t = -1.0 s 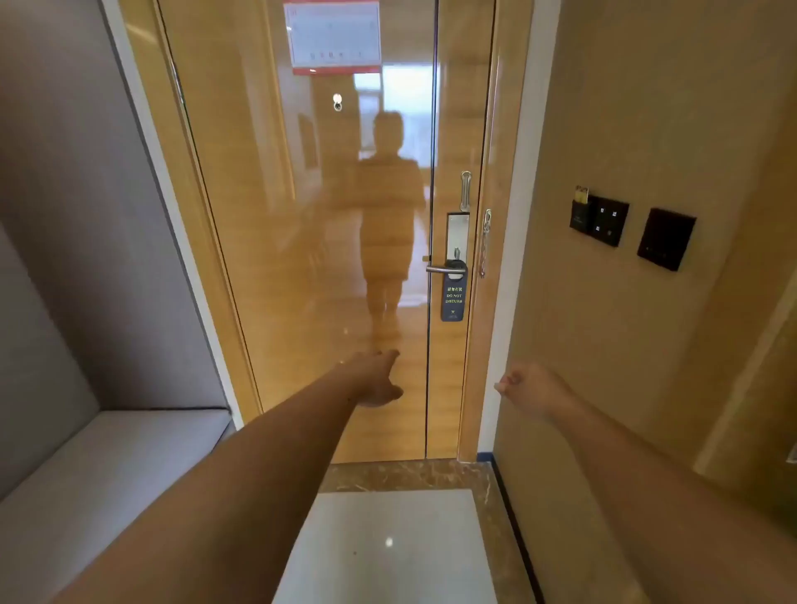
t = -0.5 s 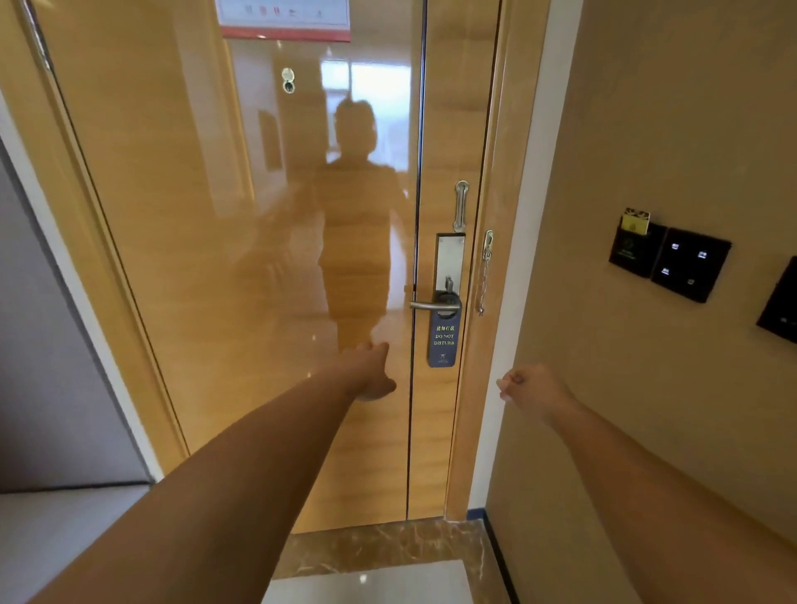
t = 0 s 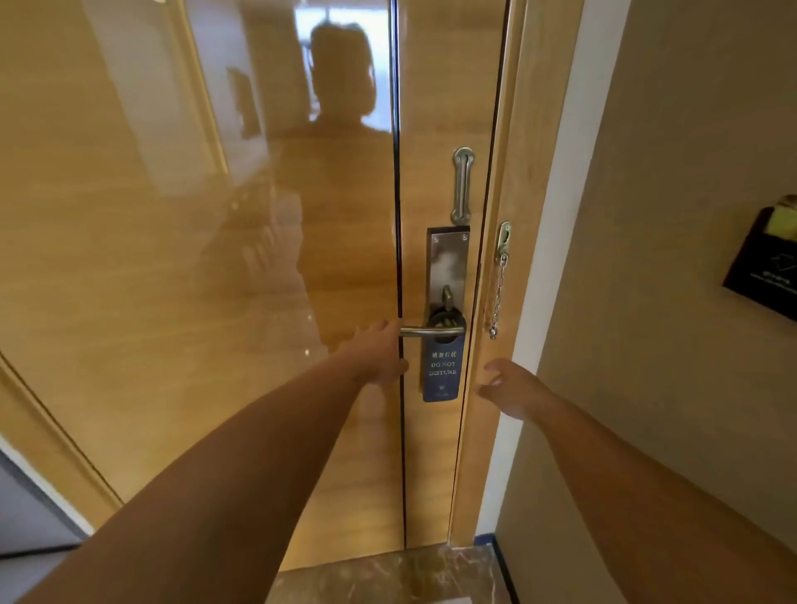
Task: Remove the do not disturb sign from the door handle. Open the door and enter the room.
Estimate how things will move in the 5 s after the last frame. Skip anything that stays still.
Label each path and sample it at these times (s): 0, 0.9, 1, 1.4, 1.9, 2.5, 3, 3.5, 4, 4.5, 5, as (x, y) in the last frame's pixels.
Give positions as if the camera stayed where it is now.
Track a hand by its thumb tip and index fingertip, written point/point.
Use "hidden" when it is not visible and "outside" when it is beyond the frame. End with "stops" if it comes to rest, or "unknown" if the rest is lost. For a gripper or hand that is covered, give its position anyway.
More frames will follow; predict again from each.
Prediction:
dark do not disturb sign: (442, 362) (458, 371) (462, 377) (397, 379) (482, 386) (484, 387) (498, 400) outside outside outside outside
glossy wooden door: (261, 274) (261, 274) (261, 274) (261, 274) (261, 274) (306, 302) (301, 309) (268, 316) (180, 360) outside outside
left hand: (406, 362)/(398, 319) (415, 343)/(410, 328) (407, 346)/(406, 328) (356, 312)/(356, 316) (454, 322)/(442, 337) (450, 320)/(448, 351) (460, 366)/(453, 403) (462, 550)/(396, 561) outside unknown
right hand: (472, 384)/(483, 369) (460, 345)/(468, 348) (463, 344)/(472, 345) (404, 349)/(409, 350) (487, 350)/(485, 351) (495, 352)/(494, 356) (519, 371)/(511, 378) (549, 567)/(524, 551) outside outside outside

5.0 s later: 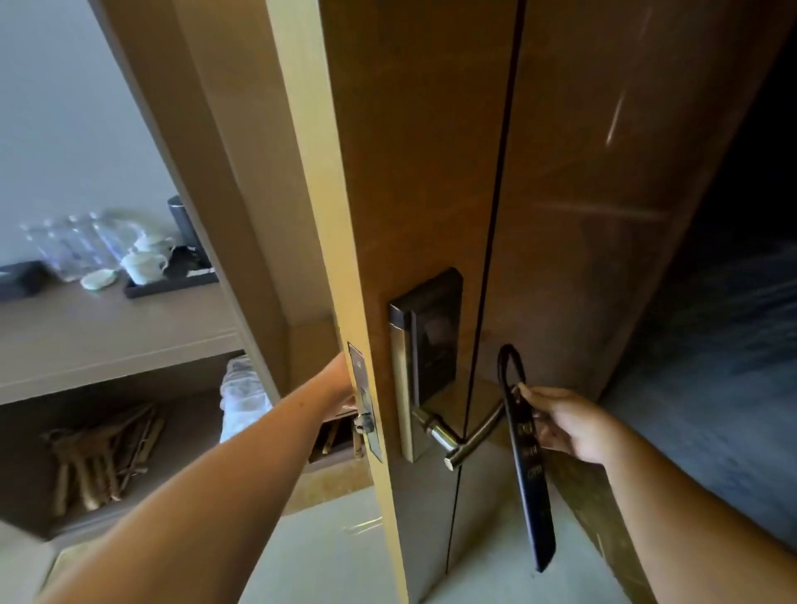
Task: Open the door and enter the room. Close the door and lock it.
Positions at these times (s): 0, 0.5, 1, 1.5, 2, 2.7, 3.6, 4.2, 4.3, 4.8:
dark do not disturb sign: (528, 461) (458, 445) (400, 471) (414, 444) (414, 444) hidden hidden hidden hidden hidden
glossy wooden door: (511, 262) (480, 250) (479, 245) (498, 246) (533, 242) outside outside outside outside outside
left hand: (375, 367)/(381, 378) (325, 327)/(347, 338) (304, 318)/(328, 341) (336, 360)/(342, 376) (403, 445)/(411, 403) (637, 541)/(602, 518) outside outside outside outside
right hand: (515, 390)/(507, 402) (464, 384)/(459, 399) (402, 407)/(409, 420) (437, 427)/(437, 415) (563, 405)/(555, 406) outside outside outside outside outside

